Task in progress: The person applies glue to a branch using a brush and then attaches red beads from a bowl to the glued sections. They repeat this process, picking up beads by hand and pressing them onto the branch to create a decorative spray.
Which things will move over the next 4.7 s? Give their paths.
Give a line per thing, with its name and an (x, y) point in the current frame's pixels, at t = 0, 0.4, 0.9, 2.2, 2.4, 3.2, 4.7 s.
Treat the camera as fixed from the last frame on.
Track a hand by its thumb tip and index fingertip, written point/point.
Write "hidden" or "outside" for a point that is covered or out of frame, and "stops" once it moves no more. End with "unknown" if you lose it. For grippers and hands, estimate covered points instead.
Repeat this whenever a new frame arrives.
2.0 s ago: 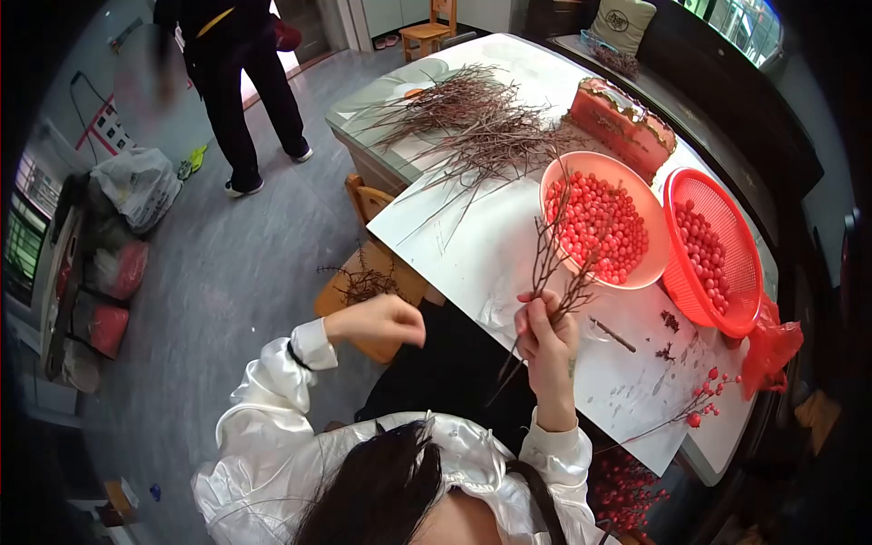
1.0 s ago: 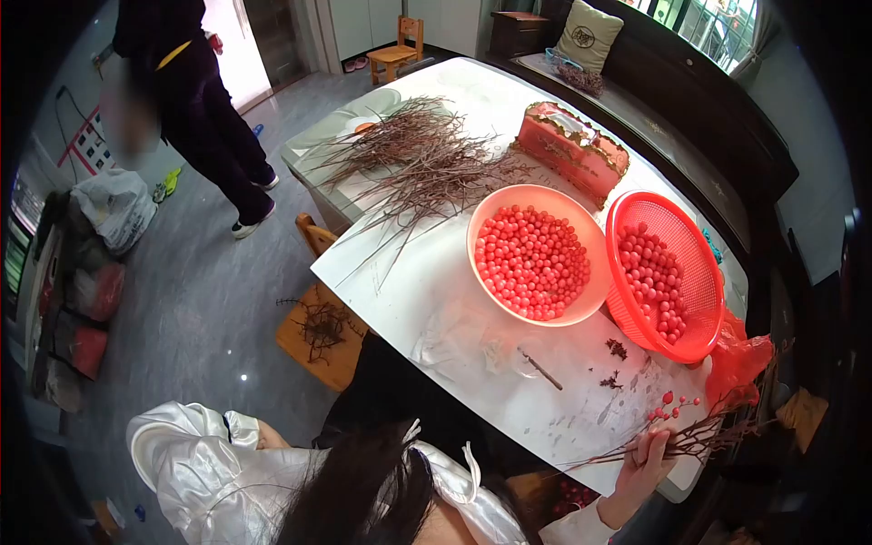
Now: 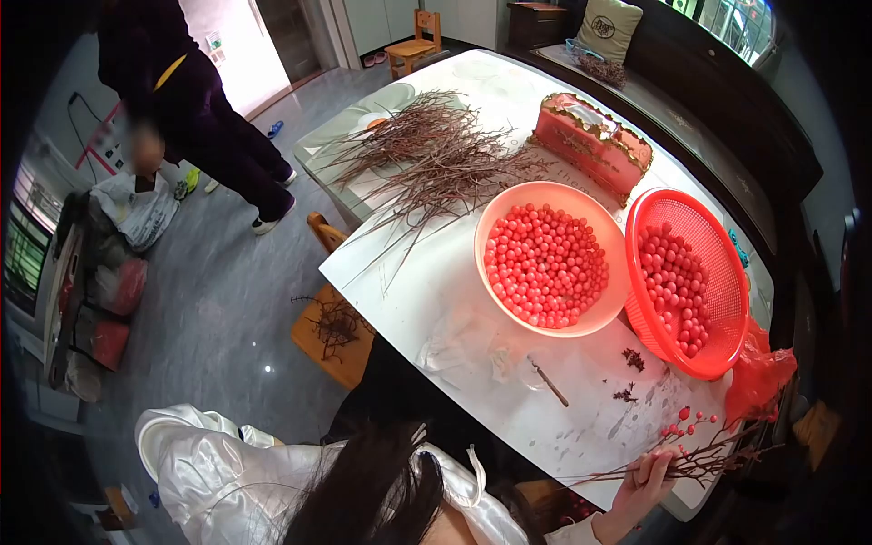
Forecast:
brown forked branch: (674, 466) (682, 461) (673, 491) (643, 437) (641, 425) (456, 370) (437, 395)
bare brown branch: (681, 470) (690, 465) (680, 496) (651, 442) (648, 432) (481, 368) (422, 304)
left hand: (314, 452)/(309, 446) (320, 449)/(316, 444) (320, 449)/(314, 443) (321, 442)/(313, 435) (313, 432)/(305, 425) (463, 349)/(475, 309) (473, 379)/(484, 366)
right hand: (666, 448)/(659, 454) (663, 445)/(655, 452) (632, 475)/(626, 481) (616, 443)/(612, 451) (603, 431)/(593, 436) (454, 379)/(429, 380) (563, 425)/(580, 423)

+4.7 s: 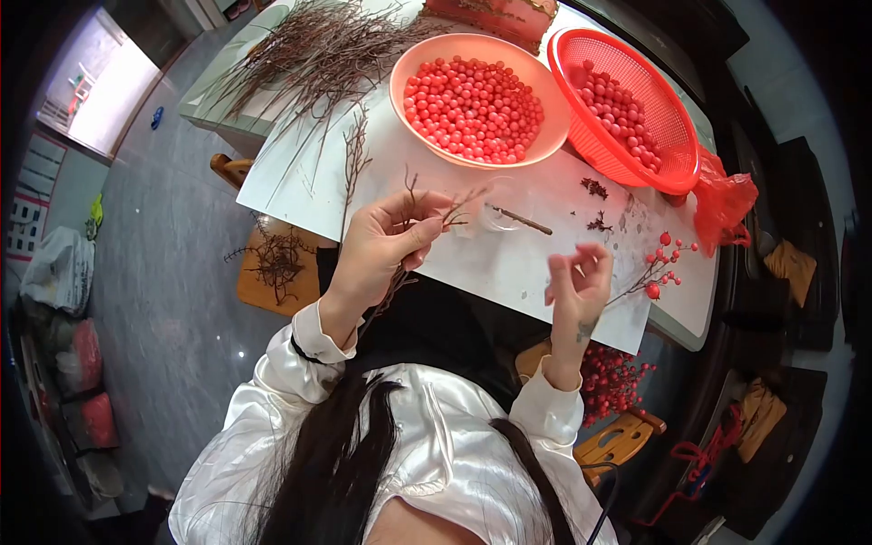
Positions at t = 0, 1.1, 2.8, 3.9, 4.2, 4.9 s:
brown forked branch: (406, 259) (440, 247) hidden (468, 213) (475, 214) (463, 240)
thin glue brush: (522, 219) (543, 224) (547, 220) (527, 215) (526, 215) (556, 217)
left hand: (440, 223)/(447, 207) (482, 212)/(483, 214) unknown
right hand: (557, 253)/(572, 248) (596, 239)/(575, 234) (604, 240)/(581, 235) (542, 221)/(547, 218) (537, 221)/(544, 216) (613, 232)/(589, 227)

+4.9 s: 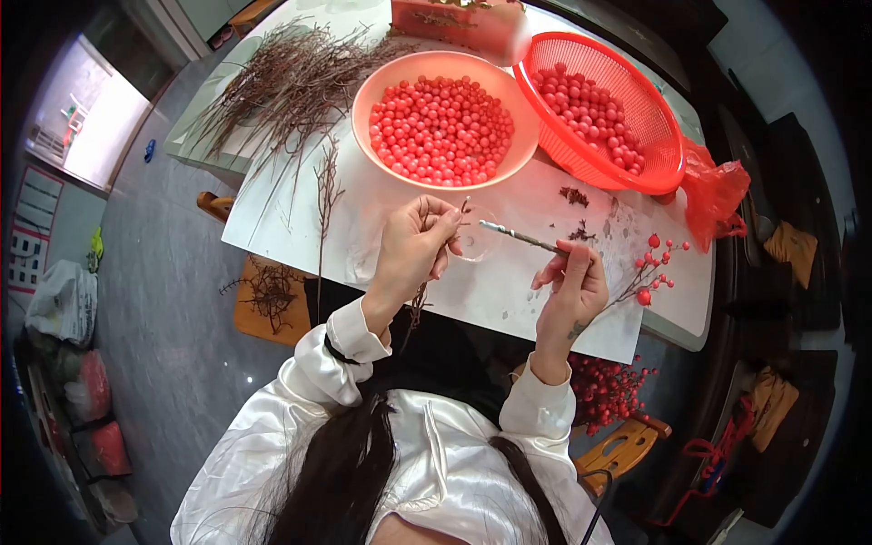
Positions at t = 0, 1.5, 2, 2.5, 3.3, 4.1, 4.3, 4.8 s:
brown forked branch: (428, 270) (418, 274) (415, 272) (424, 258) (410, 282) (414, 282) (417, 278) (411, 282)
thin glue brush: (523, 237) (486, 238) stops
left hand: (457, 210)/(455, 219) (448, 213)/(449, 223) (443, 211)/(446, 220) (447, 218)/(451, 223) (444, 222)/(447, 231) (452, 229)/(454, 236) (453, 230)/(455, 235) (439, 217)/(443, 225)
right hand: (584, 247)/(559, 244) (509, 236)/(503, 230) (505, 146)/(501, 133) (469, 156)/(461, 141) (467, 158)/(451, 128) (462, 162)/(443, 136) (463, 159)/(445, 129) (464, 129)/(452, 124)

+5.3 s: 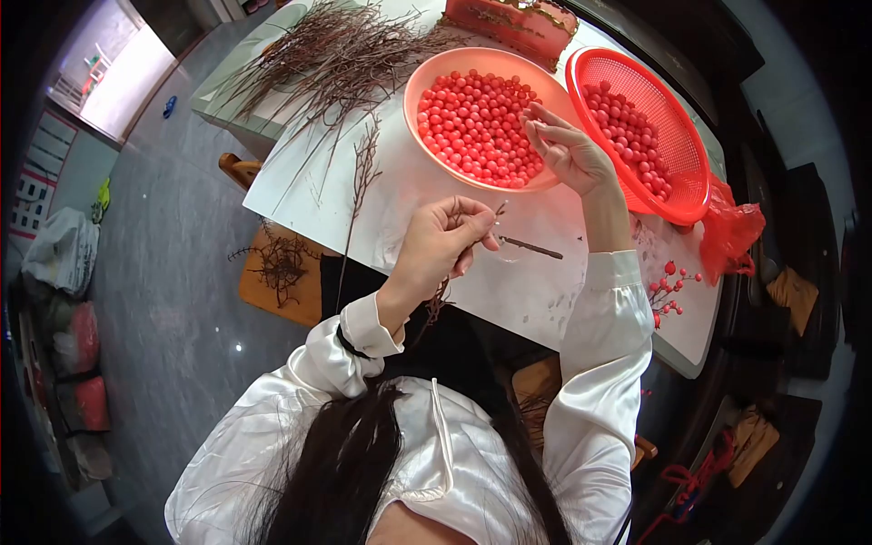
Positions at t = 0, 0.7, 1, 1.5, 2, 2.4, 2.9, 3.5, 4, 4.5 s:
red bead: hidden (526, 201) (523, 209) (523, 216) (520, 219) (517, 217) (518, 220) (515, 222) (517, 222) (513, 187)
left hand: (490, 214)/(489, 221) (500, 215)/(502, 224) (501, 217)/(504, 223) (501, 223)/(506, 227) (503, 225)/(507, 229) (501, 224)/(506, 228) (500, 227)/(504, 230) (501, 230)/(506, 232) (504, 228)/(507, 232) (493, 211)/(496, 211)
right hand: (543, 120)/(533, 107) (537, 198)/(528, 186) (533, 206)/(525, 192) (532, 213)/(523, 203) (528, 216)/(522, 204) (527, 214)/(519, 201) (527, 217)/(517, 204) (523, 222)/(515, 209) (527, 222)/(518, 208) (559, 195)/(551, 173)

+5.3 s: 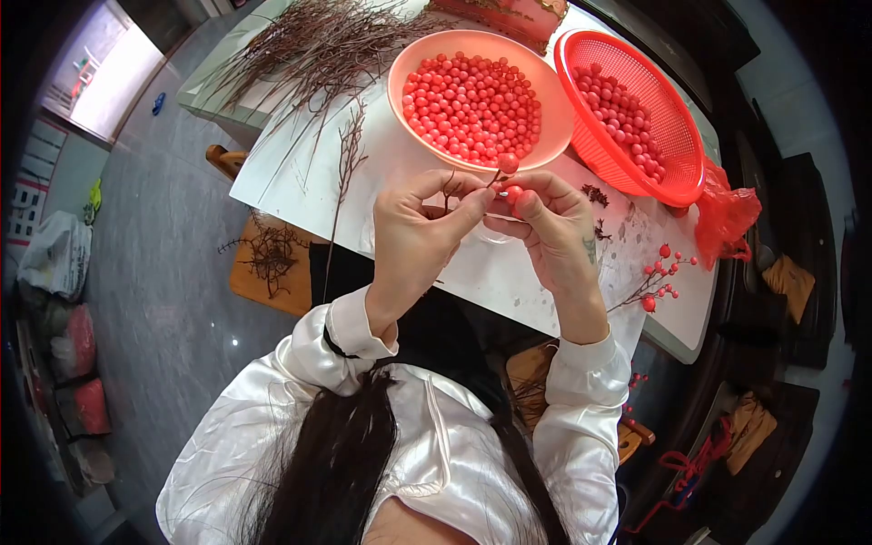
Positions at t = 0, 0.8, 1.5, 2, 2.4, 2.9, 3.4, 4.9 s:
brown forked branch: (452, 214) (455, 220) (451, 251) (438, 240) (454, 232) (466, 226) (463, 228) (474, 235)
thin glue brush: (521, 228) (521, 228) (521, 228) (521, 228) (540, 227) (558, 233) (540, 223) hidden
red bead: (508, 163) (518, 176) (490, 160) (490, 149) (521, 165) (534, 179) (530, 171) (559, 195)
red bead: (514, 195) (510, 205) (482, 173) (477, 154) (504, 175) (511, 185) (510, 177) (530, 192)
left hand: (485, 193)/(486, 195) (488, 204)/(485, 199) (473, 231)/(476, 218) (463, 200)/(465, 193) (483, 209)/(483, 211) (491, 214)/(489, 219) (490, 211)/(490, 217) (501, 234)/(501, 226)
right hand: (523, 189)/(506, 179) (512, 202)/(504, 180) (538, 188)/(531, 166) (532, 258)/(533, 225) (578, 244)/(571, 231) (603, 255)/(596, 241) (559, 238)/(560, 213) (536, 226)/(528, 186)

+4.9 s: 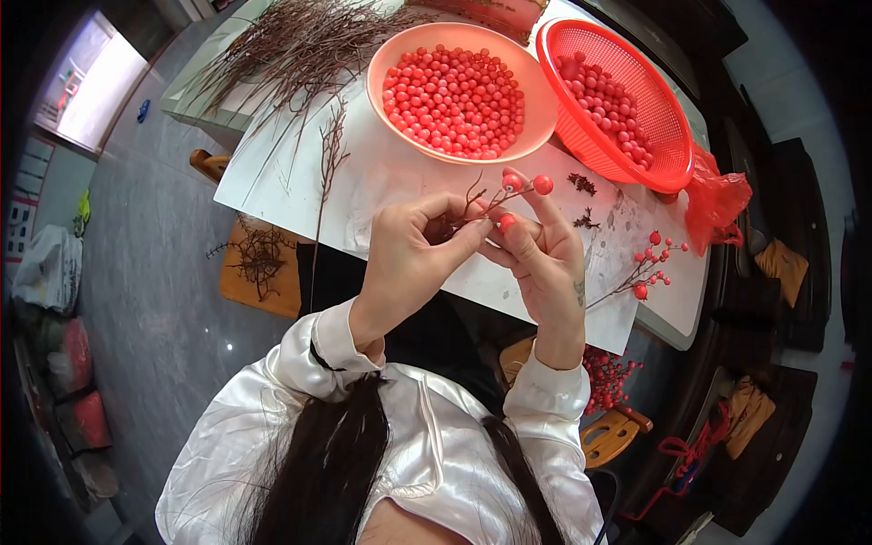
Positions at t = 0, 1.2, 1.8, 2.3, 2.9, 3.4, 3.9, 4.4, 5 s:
brown forked branch: (456, 229) (444, 267) (431, 255) (437, 257) (433, 250) (415, 250) (390, 236) (387, 248) (403, 239)
red bead: (542, 184) (508, 165) (491, 132) (520, 130) (464, 97) (436, 95) (384, 58) (432, 82) (479, 128)
red bead: (512, 183) (491, 183) (469, 154) (486, 144) (425, 125) (406, 122) (348, 98) (385, 111) (432, 150)
red bead: (507, 223) (502, 215) (487, 182) (503, 178) (447, 148) (423, 141) (390, 115) (419, 145) hidden
left hand: (484, 227)/(484, 219) (447, 257)/(463, 253) (430, 233)/(430, 217) (411, 228)/(436, 219) (426, 254)/(428, 246) (428, 238)/(427, 223) (380, 215)/(401, 213) (379, 226)/(396, 242) (410, 222)/(416, 230)
right hand: (519, 217)/(511, 176) (525, 208)/(512, 170) (456, 231)/(458, 227) (475, 216)/(461, 221) (458, 236)/(462, 211) (433, 251)/(446, 228) (458, 229)/(447, 224) (446, 242)/(443, 234) (392, 313)/(389, 302)

